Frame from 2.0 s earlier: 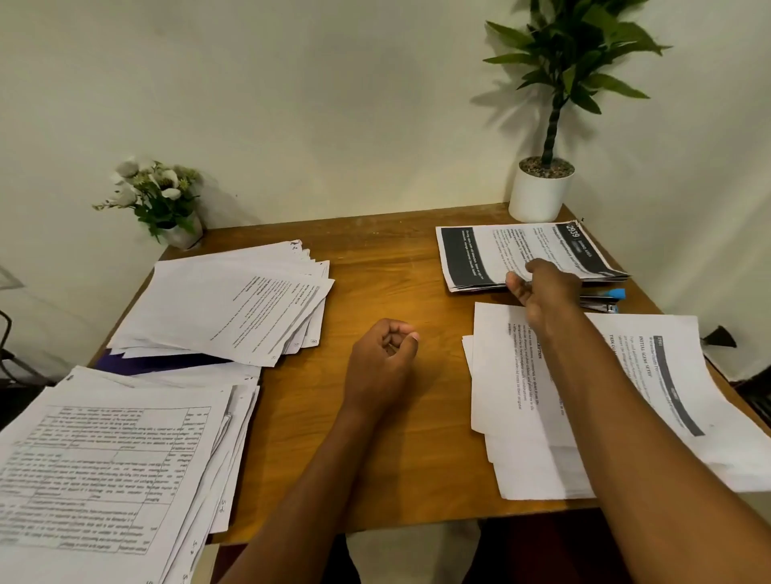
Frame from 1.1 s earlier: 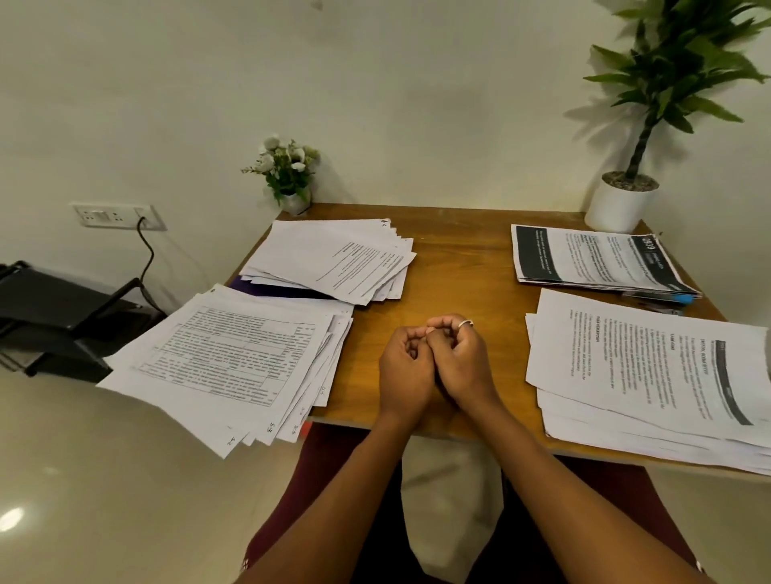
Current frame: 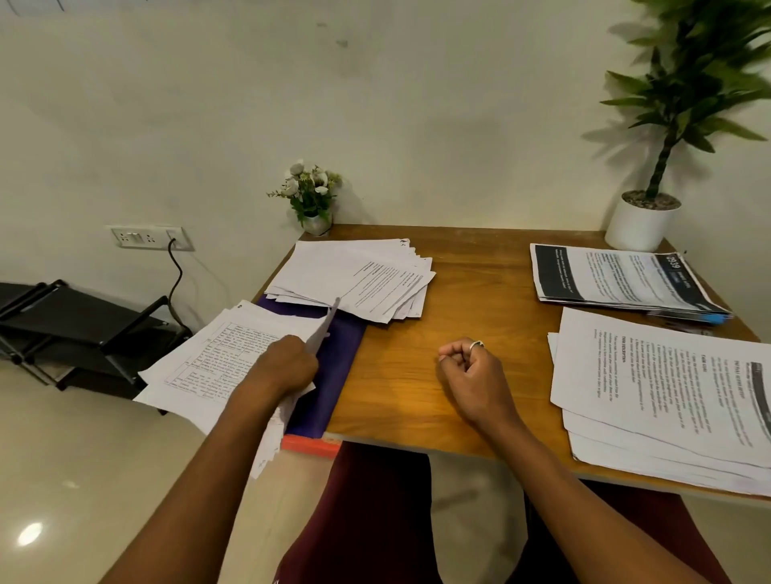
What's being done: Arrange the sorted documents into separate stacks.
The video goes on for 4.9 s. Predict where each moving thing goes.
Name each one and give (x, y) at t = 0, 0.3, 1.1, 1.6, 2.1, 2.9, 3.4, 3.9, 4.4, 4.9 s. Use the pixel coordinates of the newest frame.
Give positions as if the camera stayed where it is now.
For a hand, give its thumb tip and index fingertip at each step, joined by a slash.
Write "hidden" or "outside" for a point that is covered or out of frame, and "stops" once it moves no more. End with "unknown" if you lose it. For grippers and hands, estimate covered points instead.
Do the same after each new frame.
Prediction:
stack of sheets printed with tables: (231, 367) (260, 397) (436, 366) (461, 373) stops
left hand: (305, 360)/(298, 363) (295, 334)/(295, 337) (415, 299)/(382, 281) (428, 333)/(431, 319) (424, 332)/(422, 319) (421, 332)/(412, 317) (422, 334)/(416, 320) (420, 332)/(414, 321) (418, 331)/(408, 313) (417, 333)/(407, 315)
right hand: (445, 356)/(439, 354) (438, 362)/(429, 355) (512, 337)/(518, 320) (491, 307)/(498, 298) (510, 324)/(520, 308) (529, 302)/(548, 278) (509, 326)/(521, 310) (515, 341)/(521, 340) (507, 335)/(516, 333) (524, 309)/(529, 302)

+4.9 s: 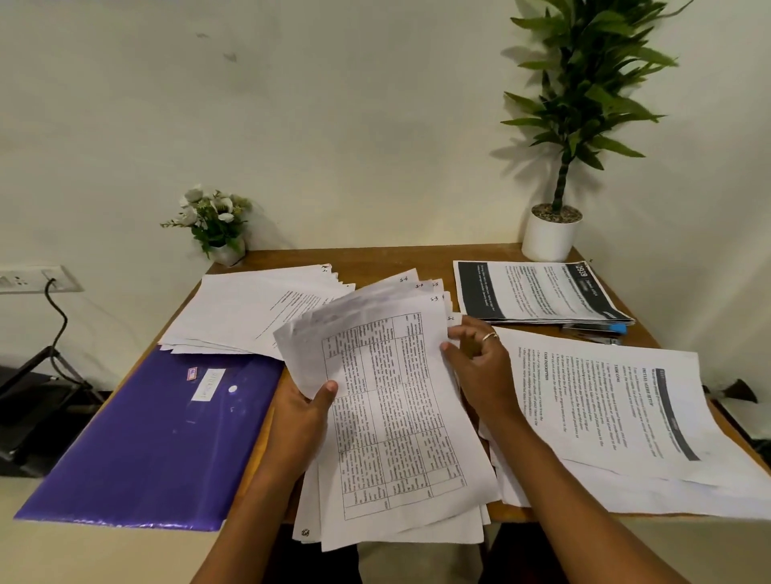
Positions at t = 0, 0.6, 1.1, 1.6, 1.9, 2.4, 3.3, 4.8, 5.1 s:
stack of sheets printed with tables: (388, 412) (385, 411) (388, 416) (388, 415) (388, 415) (388, 414) (406, 389) (349, 422) (355, 422)
left hand: (332, 380)/(322, 359) (331, 379)/(319, 360) (334, 382)/(325, 362) (333, 381)/(324, 362) (334, 382)/(323, 362) (333, 382)/(326, 362) (367, 359)/(347, 337) (280, 356)/(285, 354) (279, 364)/(288, 373)
right hand: (443, 340)/(448, 332) (414, 354)/(438, 324) (428, 338)/(449, 319) (435, 336)/(446, 322) (436, 337)/(445, 325) (429, 339)/(439, 322) (456, 315)/(458, 308) (474, 329)/(492, 304) (459, 373)/(463, 357)

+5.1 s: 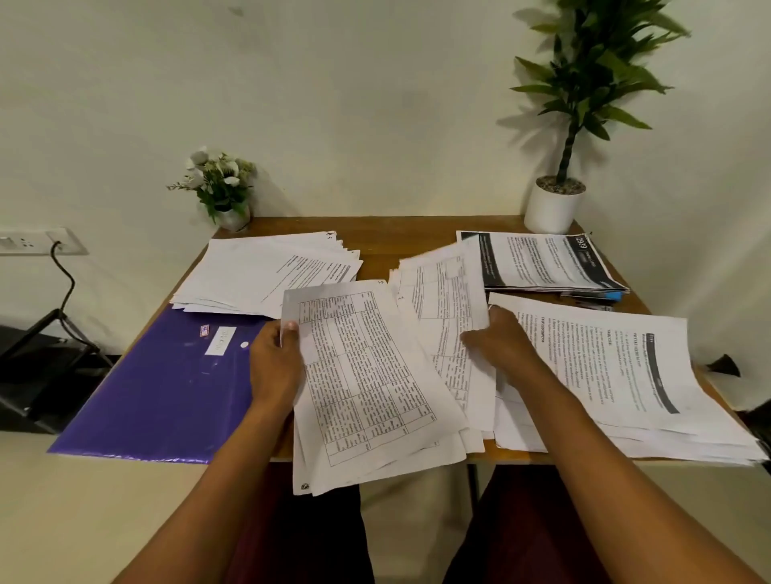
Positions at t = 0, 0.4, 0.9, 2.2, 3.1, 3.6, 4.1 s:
stack of sheets printed with tables: (361, 376) (376, 375) (374, 372) (376, 408) (375, 381) (376, 393) (379, 385)
few sheets printed with tables: (448, 315) (494, 265) (525, 224) (448, 280) hidden hidden hidden
left hand: (290, 320)/(298, 329) (309, 317)/(315, 324) (306, 314)/(315, 316) (295, 338)/(305, 326) (295, 327)/(312, 322) (313, 338)/(314, 324) (313, 338)/(316, 326)
right hand: (461, 333)/(465, 319) (521, 278)/(533, 265) (541, 256)/(556, 252) (474, 294)/(480, 278) (423, 326)/(424, 316) (410, 341)/(400, 340) (412, 324)/(426, 300)

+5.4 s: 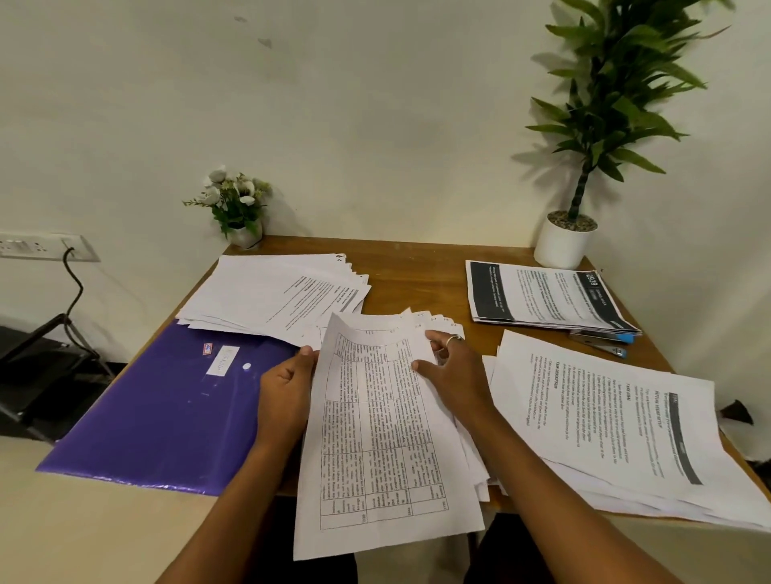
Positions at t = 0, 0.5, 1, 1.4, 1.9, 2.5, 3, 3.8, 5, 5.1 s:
stack of sheets printed with tables: (383, 427) (362, 415) (343, 408) (251, 300) (370, 401) (388, 404) (373, 409) (383, 423) (375, 411) (375, 410)
batch of sheets printed with tables: hidden (415, 406) (414, 408) (412, 401) (424, 437) hidden hidden hidden hidden hidden
left hand: (309, 349)/(332, 363) (320, 371)/(278, 334) (310, 345)/(313, 340) (183, 269)/(177, 269) (337, 353)/(336, 349) (346, 356)/(341, 345) (328, 355)/(301, 339) (333, 364)/(329, 363) (323, 361)/(299, 345) (324, 364)/(293, 341)
right hand: (409, 359)/(426, 329) (456, 338)/(456, 333) (445, 357)/(461, 340) (453, 353)/(466, 338) (445, 337)/(454, 329) (434, 363)/(446, 346) (416, 356)/(410, 342) (453, 349)/(479, 335) (417, 338)/(405, 348) (408, 349)/(407, 356)

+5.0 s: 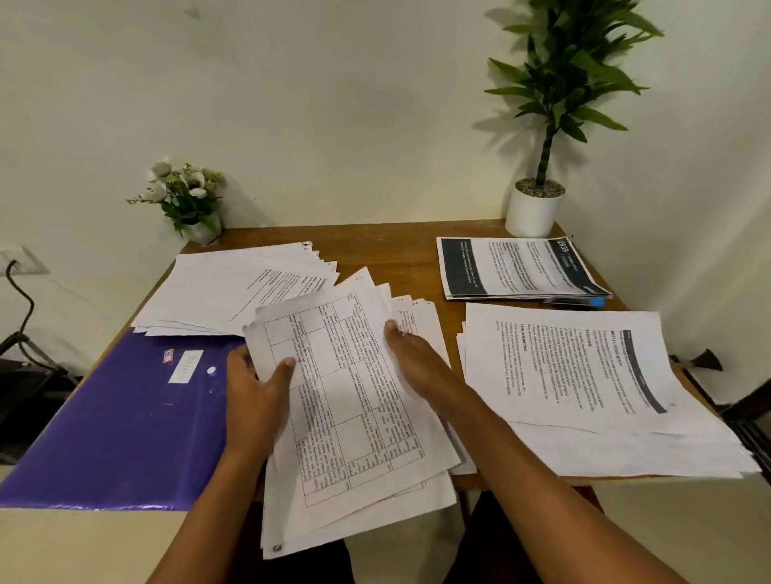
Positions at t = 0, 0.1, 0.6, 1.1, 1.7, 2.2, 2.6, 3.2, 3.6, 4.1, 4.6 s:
single sheet printed with a table: hidden hidden hidden hidden hidden hidden (438, 347) (434, 281) (435, 195) (424, 287) (422, 308)
left hand: (290, 357)/(263, 343) (291, 361)/(256, 339) (296, 362)/(281, 342) (294, 363)/(281, 340) (291, 361)/(277, 341) (293, 362)/(278, 342) (295, 362)/(275, 340) (295, 365)/(279, 343) (293, 364)/(275, 340) stops
right hand: (386, 323)/(377, 335) (378, 336)/(379, 343) (411, 341)/(434, 322) (416, 338)/(429, 318) (415, 331)/(406, 331) (413, 332)/(431, 314) (435, 317)/(448, 307) (482, 251)/(484, 251) (504, 200)/(513, 201) (472, 276)/(476, 271) (461, 299)/(459, 291)

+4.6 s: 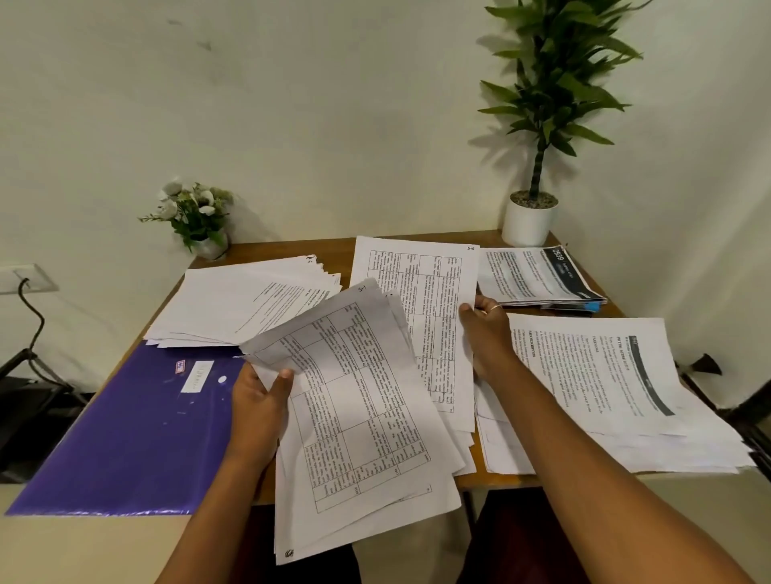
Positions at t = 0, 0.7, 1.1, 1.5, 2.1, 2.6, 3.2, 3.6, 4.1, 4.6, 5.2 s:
stack of sheets printed with tables: (355, 409) (358, 408) (362, 409) (361, 408) (364, 419) (363, 419) (363, 421) (375, 415) stops
single sheet printed with a table: hidden hidden hidden hidden hidden hidden hidden hidden (422, 329) (395, 276) (427, 248)
left hand: (290, 371)/(279, 349) (286, 362)/(287, 350) (292, 368)/(276, 354) (292, 370)/(270, 352) (296, 377)/(293, 358) stops
right hand: (461, 306)/(459, 298) (408, 332)/(409, 326) (415, 342)/(405, 345) (405, 342)/(427, 322) (419, 334)/(411, 316) (438, 336)/(443, 324) (414, 305)/(417, 293) (394, 313)/(402, 311) (398, 297)/(405, 297) (426, 259)/(461, 238) (464, 256)/(471, 254)

